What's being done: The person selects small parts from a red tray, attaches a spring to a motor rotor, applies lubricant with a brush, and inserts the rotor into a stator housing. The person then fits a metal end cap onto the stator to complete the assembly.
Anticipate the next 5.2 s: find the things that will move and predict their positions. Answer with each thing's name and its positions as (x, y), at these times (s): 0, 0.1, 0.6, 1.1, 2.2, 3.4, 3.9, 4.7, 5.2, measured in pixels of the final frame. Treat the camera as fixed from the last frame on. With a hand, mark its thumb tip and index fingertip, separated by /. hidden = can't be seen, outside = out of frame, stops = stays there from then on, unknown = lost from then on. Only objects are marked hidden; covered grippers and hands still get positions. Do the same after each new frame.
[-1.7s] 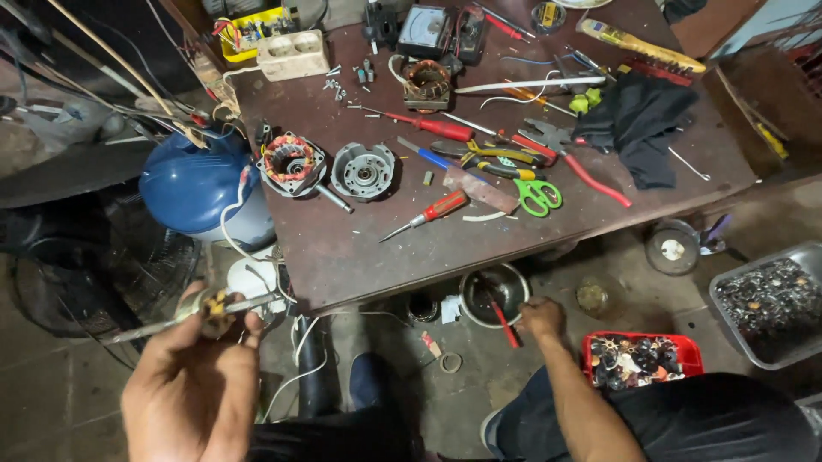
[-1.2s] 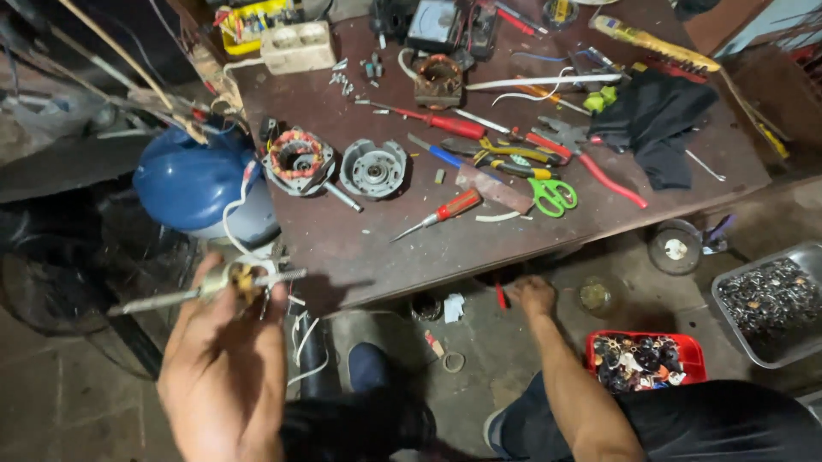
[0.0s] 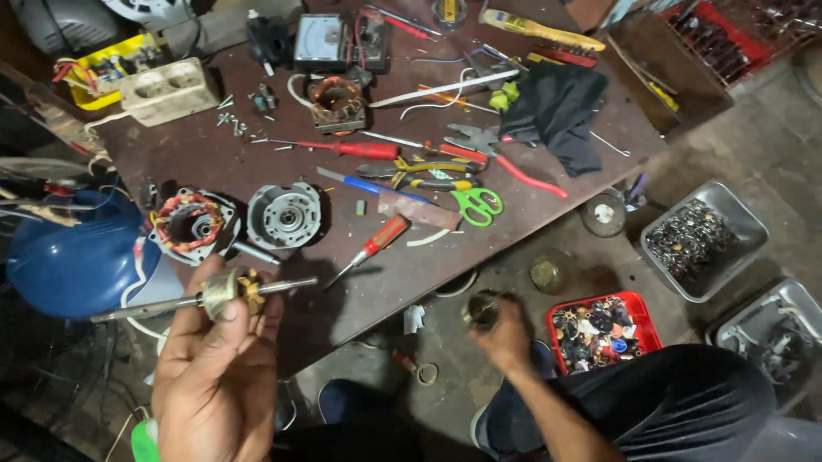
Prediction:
motor rotor with steel shaft: (231, 295) (258, 285) (369, 260) (360, 258) (307, 268) (416, 313) (407, 310) (418, 332) (420, 332)
small jar of dark oil: (482, 312) (510, 295) (510, 281) stops
thin wooden applicator stick: hidden hidden hidden hidden hidden (480, 316) (510, 286) (462, 315) (472, 310)
left hand: (239, 311)/(219, 259) (274, 306)/(245, 254) (388, 288)/(363, 235) (380, 282)/(351, 235) (323, 280)/(296, 239) (426, 313)/(422, 272) (417, 312)/(412, 271) (430, 352)/(403, 276) (431, 350)/(406, 276)
right hand: (472, 332)/(491, 300) (494, 312)/(517, 289) (507, 272)/(524, 270) (527, 275)/(531, 270) (537, 285)/(536, 279) (542, 280)/(529, 277) (579, 262)/(570, 262) (534, 331)/(530, 322) (553, 316)/(547, 314)

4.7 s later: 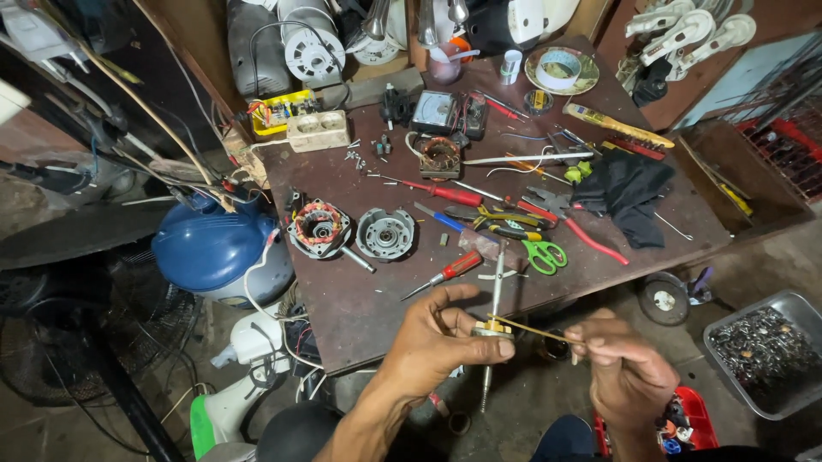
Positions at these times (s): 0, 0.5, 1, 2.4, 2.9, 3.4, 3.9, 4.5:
motor rotor with steel shaft: (492, 336) (493, 336) (437, 303) (415, 296) (420, 293) (495, 334) (490, 340) (495, 341)
thin wooden applicator stick: (532, 330) (540, 329) (632, 338) (605, 351) (627, 356) (622, 345) (540, 338) (545, 333)
left hand: (505, 348)/(483, 292) (505, 348)/(485, 292) (445, 318)/(422, 265) (417, 302)/(397, 255) (423, 298)/(401, 254) (505, 349)/(475, 287) (502, 356)/(473, 289) (505, 356)/(476, 289)
right hand: (595, 353)/(592, 346) (613, 345)/(608, 342) (646, 347)/(640, 337) (615, 360)/(607, 349) (653, 373)/(647, 365) (701, 373)/(700, 383) (603, 358)/(599, 358) (612, 344)/(608, 346)

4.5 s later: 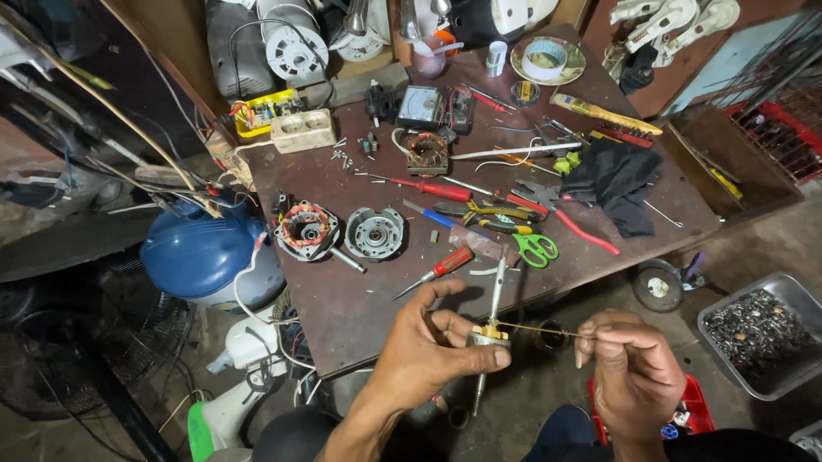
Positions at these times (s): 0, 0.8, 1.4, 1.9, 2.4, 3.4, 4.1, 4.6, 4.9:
motor rotor with steel shaft: (489, 340) (486, 336) (478, 320) (475, 315) (471, 312) (470, 307) (373, 274) (382, 276) (384, 287)
thin wooden applicator stick: (539, 330) (542, 328) (572, 325) (521, 333) (522, 332) (532, 330) (621, 341) hidden hidden
left hand: (499, 355)/(469, 288) (503, 352)/(468, 284) (489, 328)/(461, 282) (480, 322)/(460, 285) (469, 307)/(456, 284) (460, 304)/(454, 280) (363, 285)/(344, 257) (389, 288)/(354, 251) (404, 296)/(350, 251)
right hand: (606, 339)/(602, 340) (611, 336)/(607, 336) (637, 331)/(628, 324) (570, 318)/(559, 313) (592, 336)/(582, 325) (593, 330)/(588, 322) (645, 360)/(635, 343) (606, 362)/(606, 344) (657, 345)/(654, 330)

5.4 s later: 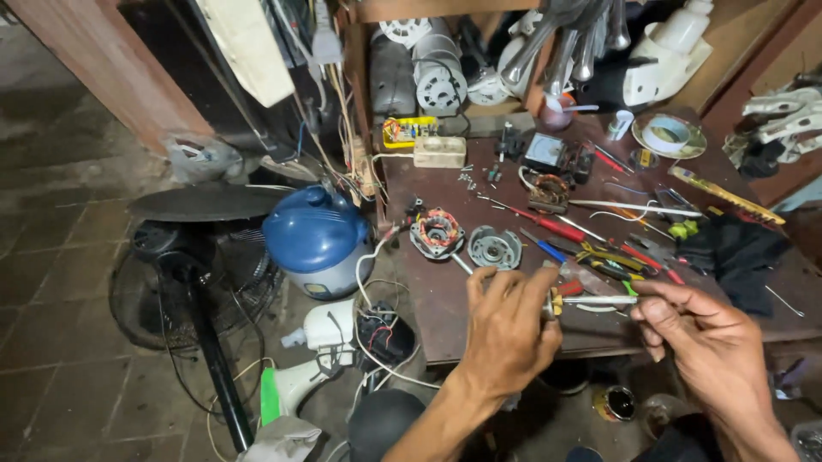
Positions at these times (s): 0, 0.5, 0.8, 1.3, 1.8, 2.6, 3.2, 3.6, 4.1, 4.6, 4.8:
motor rotor with steel shaft: (547, 302) (539, 260) (527, 197) (466, 225) (432, 230) (448, 237) (491, 237) (475, 234) (499, 252) (516, 370) (531, 419)
left hand: (548, 319)/(553, 271) (551, 285)/(500, 227) (458, 247)/(400, 234) (474, 244)/(456, 224) (435, 251)/(433, 226) (440, 249)/(449, 232) (484, 244)/(490, 236) (469, 239)/(483, 236) (495, 259)/(501, 250) (527, 385)/(514, 366) (536, 431)/(525, 414)
right hand: (648, 296)/(635, 283) (626, 235)/(622, 225) (601, 164)/(599, 158) (534, 221)/(523, 221) (519, 239)/(505, 238) (634, 419)/(639, 428) (638, 403)/(640, 420) (576, 393)/(577, 390) (532, 368)/(531, 370) (549, 391)/(554, 385) (572, 413)/(563, 398)

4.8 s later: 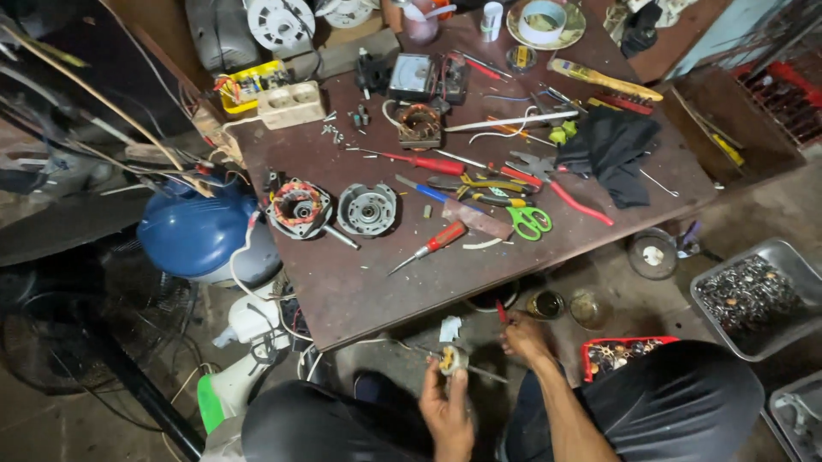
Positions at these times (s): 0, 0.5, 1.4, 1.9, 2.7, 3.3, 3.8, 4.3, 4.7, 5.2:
motor rotor with steel shaft: (452, 362) (452, 328) (460, 323) (468, 341) (482, 206) (306, 161) (293, 171) (273, 207) (265, 221) (263, 220)
red-handled brush: (501, 311) (519, 320) (513, 323) (504, 312) stops
stator housing with copper windings: (299, 208) (299, 208) (299, 208) (299, 208) (299, 208) (305, 202) (305, 210) (292, 234) (289, 238) (282, 238)
left hand: (457, 373)/(448, 358) (449, 320)/(453, 322) (450, 319)/(454, 325) (479, 343)/(470, 368) (343, 264)/(308, 250) (327, 233)/(243, 198) (329, 229)/(243, 203) (313, 250)/(230, 226) (313, 258)/(224, 227) (306, 260)/(220, 226)
right hand: (507, 329)/(499, 318) (533, 344)/(534, 333) (540, 363)/(529, 351) (528, 340)/(526, 335) (474, 220)/(486, 183) (297, 187)/(303, 145) (287, 199)/(284, 152) (271, 236)/(263, 187) (269, 250)/(252, 205) (269, 253)/(253, 209)

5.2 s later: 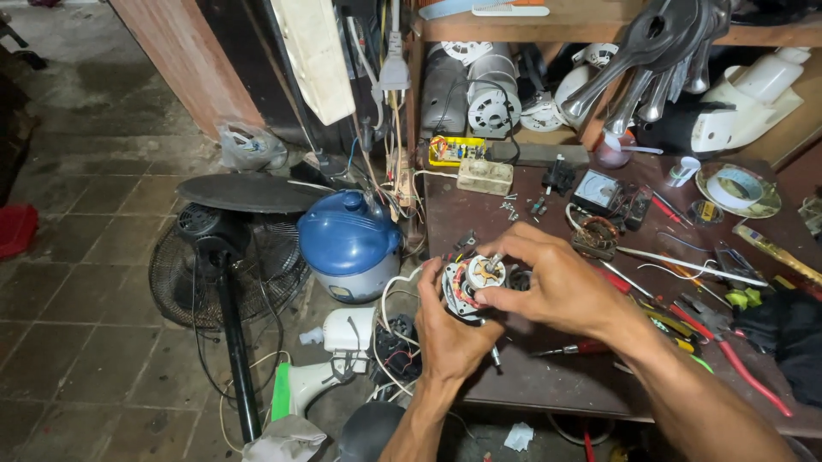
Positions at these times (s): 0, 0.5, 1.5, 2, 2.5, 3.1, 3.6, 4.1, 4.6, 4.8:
motor rotor with steel shaft: (485, 272) (491, 271) (492, 290) (500, 292) (502, 290) (499, 289) (493, 288) (493, 289) (487, 287) (488, 285)
left hand: (495, 317)/(440, 260) (494, 320)/(440, 257) (507, 317)/(450, 255) (513, 317)/(458, 257) (512, 315)/(457, 255) (513, 317)/(456, 256) (500, 316)/(450, 260) (511, 321)/(453, 257) (501, 324)/(449, 260) (504, 323)/(447, 259)
right hand: (482, 300)/(478, 259) (486, 296)/(482, 259) (493, 317)/(488, 270) (498, 324)/(502, 279) (498, 318)/(500, 276) (495, 320)/(507, 276) (487, 319)/(503, 275) (485, 315)/(478, 269) (483, 312)/(476, 268) (482, 309)/(478, 264)

